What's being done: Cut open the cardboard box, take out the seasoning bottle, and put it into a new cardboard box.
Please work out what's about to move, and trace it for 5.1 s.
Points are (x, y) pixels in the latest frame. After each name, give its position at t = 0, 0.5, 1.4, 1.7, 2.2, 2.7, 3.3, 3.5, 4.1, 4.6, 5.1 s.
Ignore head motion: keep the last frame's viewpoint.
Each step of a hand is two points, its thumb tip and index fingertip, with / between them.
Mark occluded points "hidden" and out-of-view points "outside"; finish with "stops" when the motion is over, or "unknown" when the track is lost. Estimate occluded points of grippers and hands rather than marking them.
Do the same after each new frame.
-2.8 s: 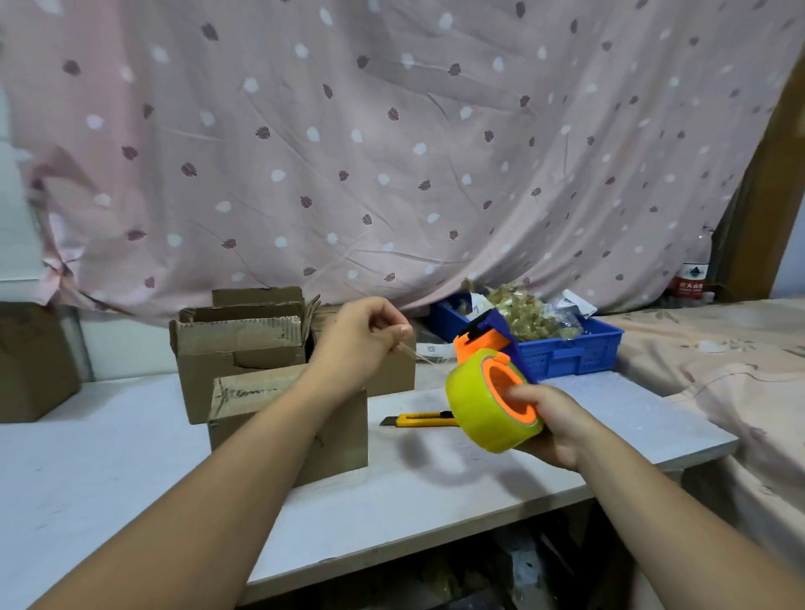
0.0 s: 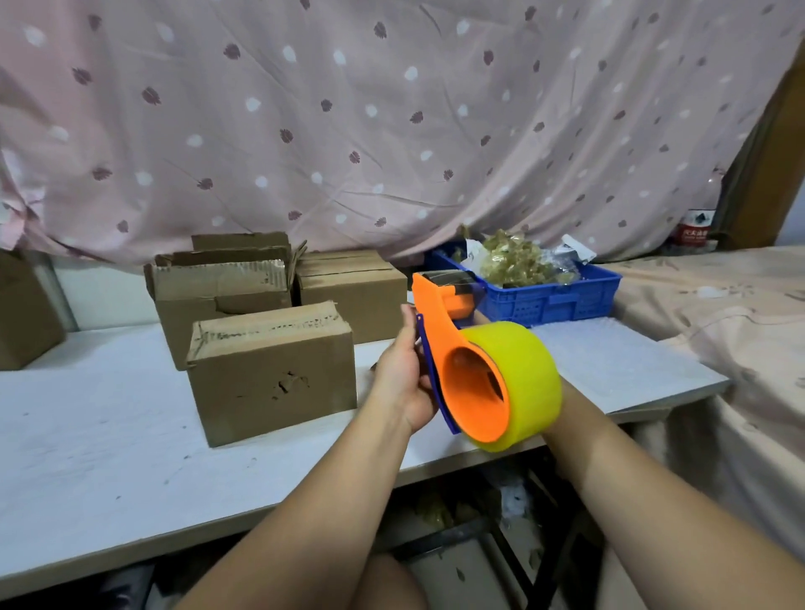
orange and blue tape dispenser with yellow tape: hidden (500, 363) (513, 369) (507, 365) (513, 363) (517, 364) (508, 371) stops
yellow utility knife: (406, 359) (406, 359) (438, 346) (429, 329) (433, 327) (439, 316) (399, 281) (341, 286) (241, 292) (207, 307) (208, 300)

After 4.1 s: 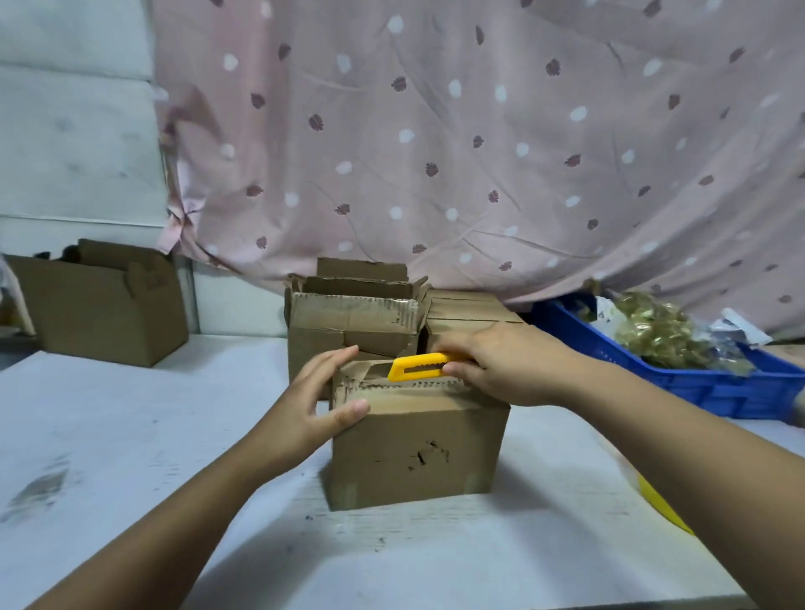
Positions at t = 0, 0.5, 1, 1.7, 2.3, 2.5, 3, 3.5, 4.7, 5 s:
yellow utility knife: (434, 365) (397, 373) (400, 362) (434, 370) (508, 361) (506, 365) (517, 384) (531, 393) (545, 395) (541, 401)
worn taped cardboard box with a torn spot: (418, 434) (410, 437) (410, 437) (412, 437) (411, 439) (408, 439) (408, 444) (410, 448) stops
left hand: (367, 404)/(365, 345) (354, 402)/(355, 352) (351, 401)/(356, 357) (350, 402)/(355, 359) (346, 399)/(367, 374) (349, 401)/(378, 371) (456, 396)/(452, 358) (456, 374)/(451, 359) (446, 384)/(450, 389) (430, 379)/(439, 393)
right hand: (439, 364)/(437, 363) (396, 370)/(385, 369) (409, 364)/(400, 366) (449, 361)/(441, 366) (535, 333)/(523, 344) (527, 332)/(519, 344) (526, 373)/(498, 366) (540, 394)/(503, 374) (530, 373)/(537, 405) (524, 379)/(534, 408)

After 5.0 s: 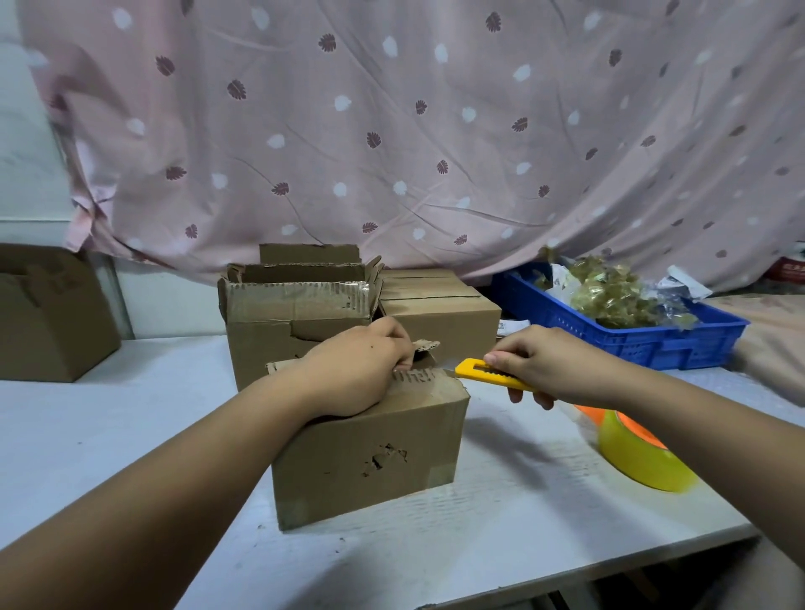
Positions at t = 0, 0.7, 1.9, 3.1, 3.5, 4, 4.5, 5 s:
yellow utility knife: (501, 375) (494, 379) (550, 366) (395, 376) (385, 360) (449, 384) (413, 412) (404, 443)
worn taped cardboard box with a torn spot: (371, 440) (361, 447) (365, 433) (321, 457) (318, 453) (328, 444) (335, 452) (328, 457)
left hand: (385, 364)/(394, 377) (440, 414)/(385, 405) (398, 355)/(415, 354) (332, 374)/(310, 396) (333, 429)/(330, 434) (341, 387)/(332, 405) (349, 385)/(350, 405) (345, 375)/(354, 397)
right hand: (482, 353)/(493, 382) (474, 362)/(483, 389) (512, 305)/(507, 349) (352, 379)/(351, 360) (341, 375)/(356, 356) (409, 385)/(433, 402) (383, 418)/(441, 435) (364, 444)/(412, 466)

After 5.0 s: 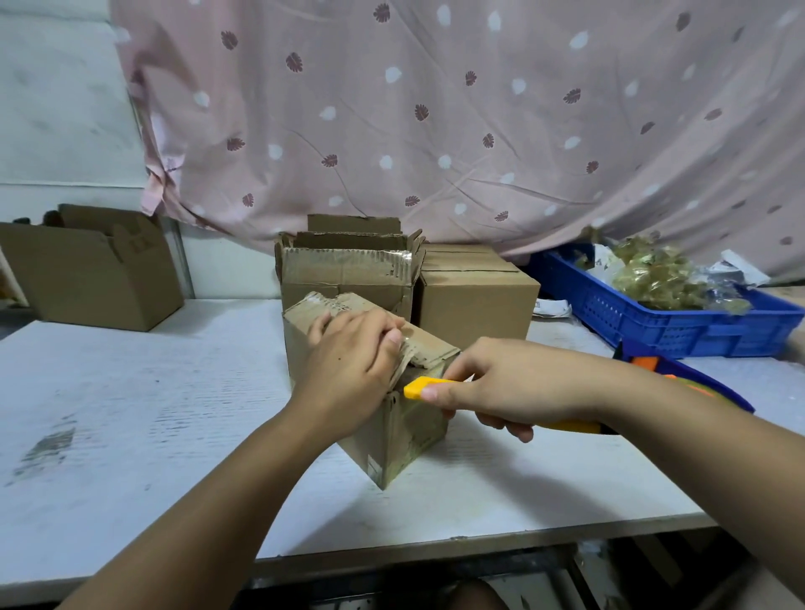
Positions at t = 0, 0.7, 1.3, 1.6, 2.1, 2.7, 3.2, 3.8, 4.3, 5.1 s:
yellow utility knife: (447, 392) (487, 349) (493, 361) (479, 370) (469, 369) (478, 357) (499, 347) (507, 373) (544, 399) (577, 411)
worn taped cardboard box with a torn spot: (377, 400) (367, 388) (369, 393) (374, 395) (376, 397) (370, 399) (356, 410) (361, 420) (361, 422) (367, 429)
left hand: (395, 328)/(401, 350) (323, 346)/(334, 373) (383, 352)/(430, 319) (394, 347)/(435, 327) (411, 336)/(433, 327) (412, 321)/(425, 329) (423, 303)/(408, 288) (400, 322)/(410, 330) (409, 340)/(415, 347) (388, 360)/(402, 342)
right hand: (411, 389)/(451, 415) (455, 346)/(499, 373) (477, 368)/(476, 367) (488, 382)/(452, 358) (458, 372)/(455, 368) (464, 356)/(461, 348) (488, 343)/(478, 337) (501, 370)/(497, 369) (507, 387)/(498, 366) (390, 371)/(389, 382)

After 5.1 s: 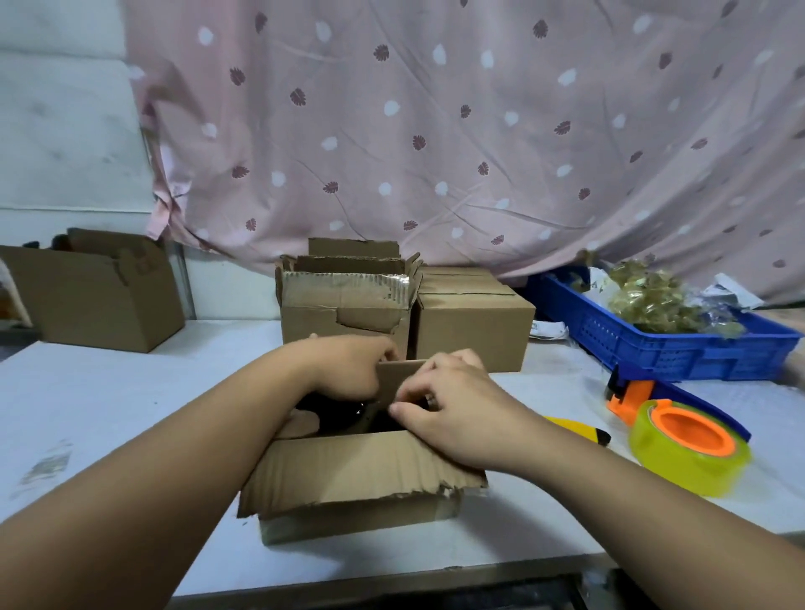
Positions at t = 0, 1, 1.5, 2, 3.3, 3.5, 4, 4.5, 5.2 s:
worn taped cardboard box with a torn spot: (362, 453) (373, 453) (364, 448) (364, 445) (353, 419) (351, 417) (345, 411) (351, 358) (345, 354)
seasoning bottle with green cap: hidden hidden hidden (396, 412) (208, 380) (207, 381) (207, 373) stops
left hand: (384, 383)/(398, 365) (269, 392)/(294, 363) (370, 391)/(391, 387) (368, 426)/(397, 416) (213, 389)/(194, 366) (214, 397)/(174, 362) (304, 453)/(279, 405) (310, 387)/(298, 356) (314, 381)/(266, 331)
right hand: (385, 395)/(384, 406) (456, 381)/(460, 397) (457, 386)/(466, 420) (460, 391)/(471, 420) (448, 367)/(426, 358) (465, 354)/(455, 339) (455, 438)/(448, 391) (391, 393)/(436, 329) (392, 382)/(419, 326)

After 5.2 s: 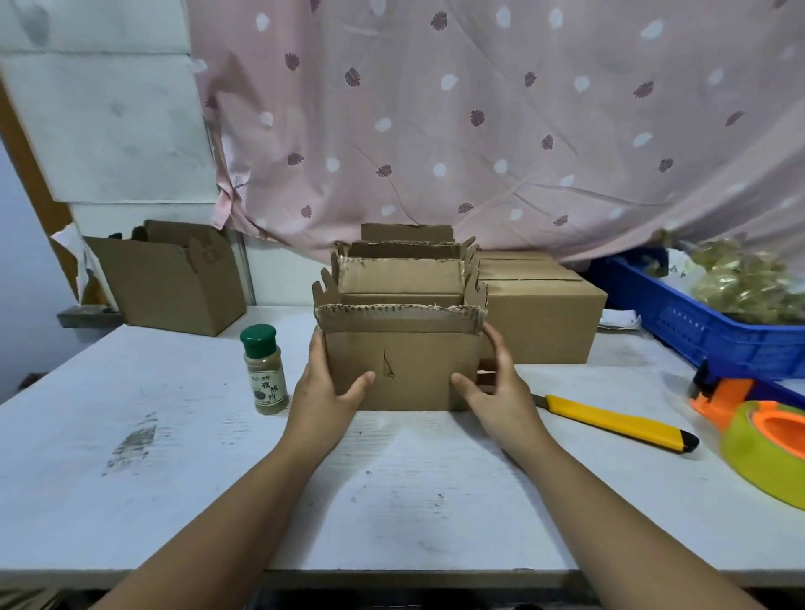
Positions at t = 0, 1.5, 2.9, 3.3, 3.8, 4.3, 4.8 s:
plain open brown cardboard box: (171, 279) (171, 279) (171, 279) (166, 278) (116, 290) (22, 336) (173, 388)
left hand: (372, 369)/(325, 318) (330, 368)/(330, 313) (117, 330)/(113, 313) (122, 317)/(103, 298) (57, 322)/(59, 326) outside outside/(68, 407)
right hand: (451, 372)/(479, 315) (420, 384)/(416, 331) (182, 329)/(213, 312) (207, 326)/(229, 296) (186, 335)/(197, 299) (162, 381)/(154, 323) (329, 365)/(306, 325)

